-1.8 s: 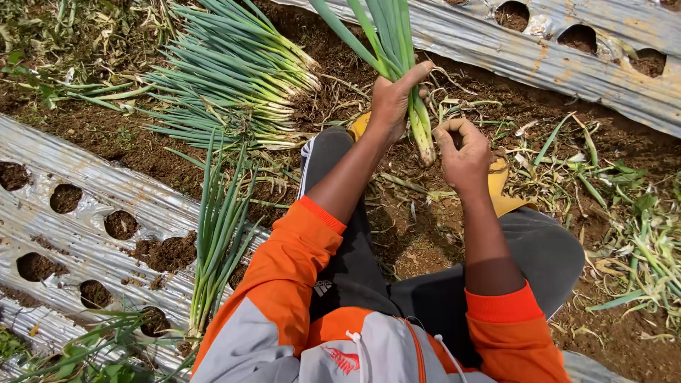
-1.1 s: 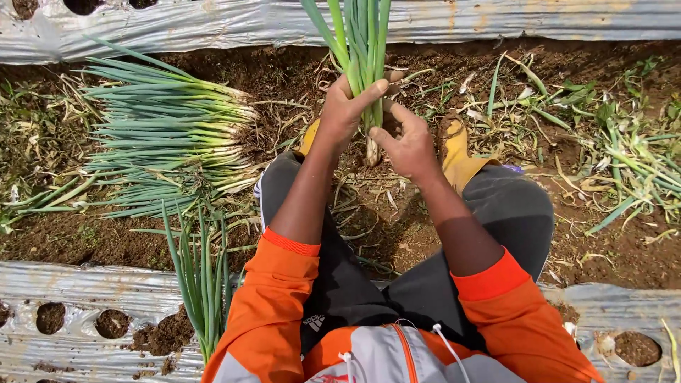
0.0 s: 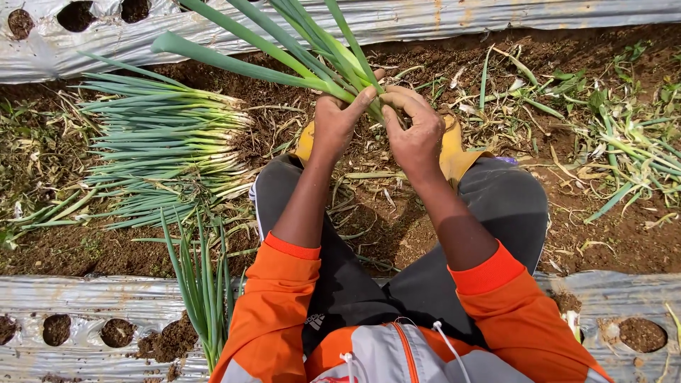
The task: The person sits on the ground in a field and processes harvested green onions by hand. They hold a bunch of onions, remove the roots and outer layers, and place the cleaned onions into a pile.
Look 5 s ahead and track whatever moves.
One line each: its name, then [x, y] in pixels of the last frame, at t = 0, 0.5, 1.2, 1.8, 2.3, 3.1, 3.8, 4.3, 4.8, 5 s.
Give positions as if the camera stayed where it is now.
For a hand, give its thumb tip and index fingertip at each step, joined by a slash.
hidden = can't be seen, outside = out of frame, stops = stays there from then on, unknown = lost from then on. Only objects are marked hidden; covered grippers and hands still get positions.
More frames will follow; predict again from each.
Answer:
bunch of green onions: [335, 72] [339, 77] [302, 75] [232, 76] [287, 75] [261, 72] [318, 72] [323, 77] [331, 78] [332, 76]
left hand: [376, 92]/[380, 77] [388, 86]/[390, 97] [327, 71]/[329, 75] [251, 59]/[259, 75] [297, 63]/[304, 71] [266, 65]/[278, 78] [336, 73]/[346, 67] [351, 82]/[339, 70] [361, 84]/[351, 73] [366, 88]/[352, 78]
right hand: [386, 107]/[382, 96] [388, 103]/[389, 102] [378, 107]/[375, 110] [413, 119]/[403, 121] [353, 139]/[347, 134] [404, 106]/[395, 104] [363, 126]/[365, 107] [358, 127]/[365, 107] [377, 110]/[373, 113] [379, 110]/[373, 110]

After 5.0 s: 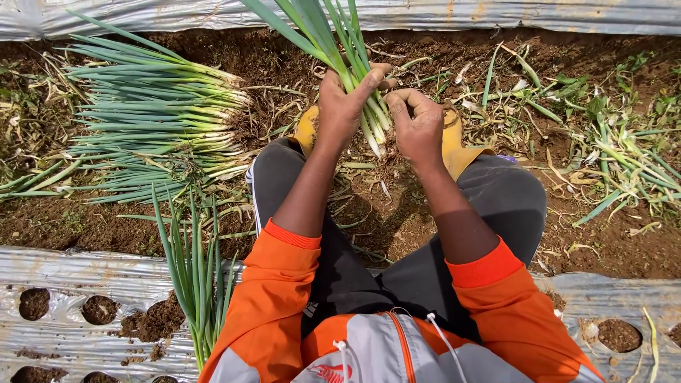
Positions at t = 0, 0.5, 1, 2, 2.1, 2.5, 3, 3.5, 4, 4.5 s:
bunch of green onions: [345, 59] [337, 59] [332, 57] [356, 60] [359, 61] [367, 62] [343, 76] [344, 69] [365, 73] [385, 72]
left hand: [380, 73]/[365, 63] [369, 68]/[369, 58] [369, 66]/[367, 63] [333, 108]/[331, 101] [331, 108]/[327, 102] [330, 112]/[330, 103] [304, 111]/[303, 106] [314, 112]/[313, 106] [323, 113]/[322, 107] [340, 104]/[342, 98]
right hand: [390, 98]/[383, 98] [373, 116]/[377, 109] [378, 132]/[385, 133] [519, 17]/outside [517, 10]/outside [508, 27]/[505, 22] [616, 14]/[616, 9] [480, 55]/[487, 29] [491, 50]/[493, 52] [537, 43]/[535, 33]

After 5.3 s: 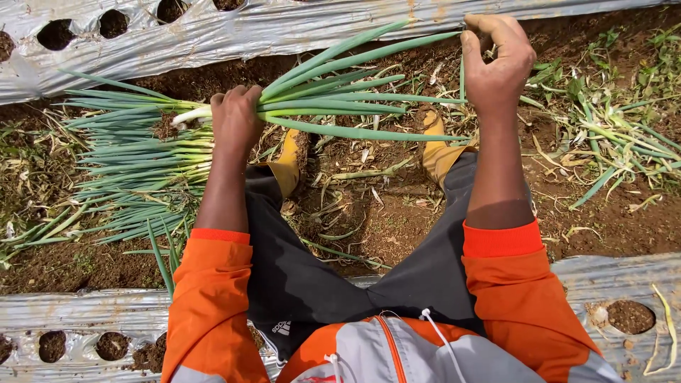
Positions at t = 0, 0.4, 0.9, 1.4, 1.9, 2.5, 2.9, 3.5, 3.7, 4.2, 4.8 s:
bunch of green onions: [303, 96] [310, 100] [311, 103] [274, 99] [274, 62] [319, 74] [319, 78] [306, 74] [308, 72] [300, 82] [276, 75]
left hand: [247, 107]/[259, 107] [257, 108]/[270, 101] [257, 109]/[271, 102] [232, 119]/[239, 112] [296, 87]/[291, 89] [311, 116]/[311, 108] [308, 118]/[307, 115] [293, 111]/[290, 97] [292, 112]/[288, 96] [287, 113]/[282, 93] [292, 88]/[292, 79]
right hand: [468, 32]/[467, 17] [431, 48]/[432, 38] [438, 47]/[441, 55] [584, 17]/[573, 33] [429, 54]/[424, 39] [429, 42]/[430, 21] [425, 56]/[426, 58] [460, 38]/[457, 19] [470, 29]/[472, 10] [523, 12]/[524, 8] [473, 34]/[466, 27]

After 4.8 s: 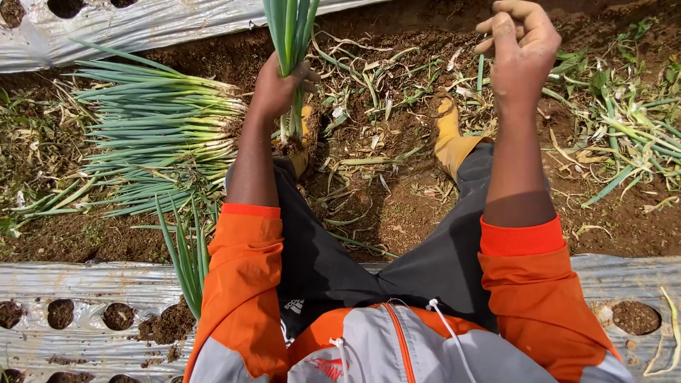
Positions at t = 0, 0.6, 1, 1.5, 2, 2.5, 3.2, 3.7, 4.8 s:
bunch of green onions: [289, 51] [330, 59] [326, 59] [327, 58] [294, 52] [218, 52] [299, 71] [304, 98] outside
left hand: [306, 65]/[306, 57] [351, 54]/[355, 54] [349, 54]/[297, 51] [346, 54]/[334, 39] [312, 44]/[306, 47] [242, 38]/[251, 40] [317, 60]/[329, 62] [267, 73]/[272, 55] unknown
right hand: [502, 14]/[494, 6] [364, 111]/[363, 84] [354, 97]/[359, 94] [377, 63]/[376, 88] [353, 113]/[351, 109] [356, 126]/[369, 139] [351, 107]/[344, 82] [381, 140]/[368, 137] outside

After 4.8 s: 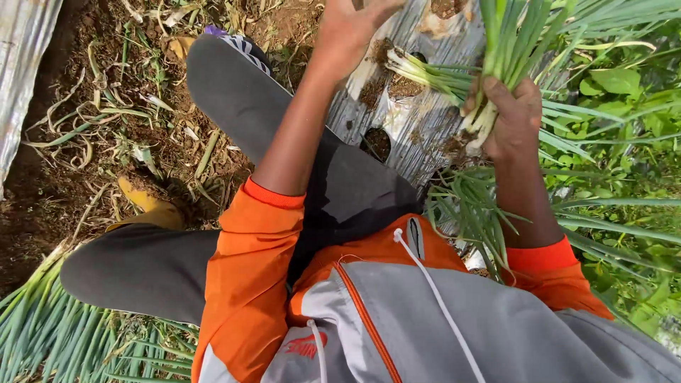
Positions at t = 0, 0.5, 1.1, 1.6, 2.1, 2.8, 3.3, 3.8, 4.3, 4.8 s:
bunch of green onions: [509, 59] [438, 26] [533, 74] [508, 104] [504, 94] hidden hidden hidden hidden hidden
bunch of green onions: outside outside outside outside outside outside [240, 348] outside outside outside
right hand: [480, 78]/[487, 69] [422, 28]/[431, 6] [616, 58]/[622, 46] [675, 143]/[671, 150] [462, 87]/[479, 37] [221, 67]/[192, 57] [62, 241]/[69, 234] [48, 217]/[27, 224] outside [4, 121]/outside

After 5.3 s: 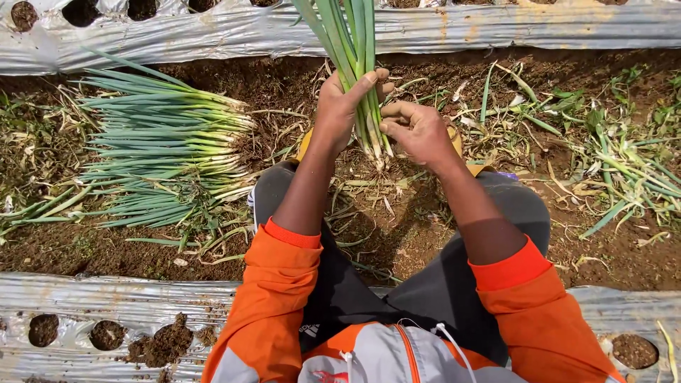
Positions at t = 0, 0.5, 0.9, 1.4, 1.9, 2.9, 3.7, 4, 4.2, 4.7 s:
bunch of green onions: [356, 62] [341, 64] [361, 65] [366, 64] [367, 69] [368, 72] [371, 72] [373, 73] [376, 76] [365, 71]
left hand: [373, 76]/[370, 65] [353, 59]/[359, 50] [374, 68]/[376, 68] [383, 72]/[380, 70] [378, 71]/[379, 68] [384, 71]/[374, 67] [386, 74]/[383, 62] [395, 78]/[392, 67] [394, 77]/[393, 66] [387, 71]/[384, 65]
right hand: [382, 125]/[379, 115] [389, 121]/[385, 108] [381, 121]/[389, 107] [391, 109]/[394, 105] [389, 113]/[390, 110] [392, 109]/[392, 110] [395, 105]/[388, 109] [394, 104]/[399, 96] [403, 96]/[399, 95] [392, 108]/[401, 107]

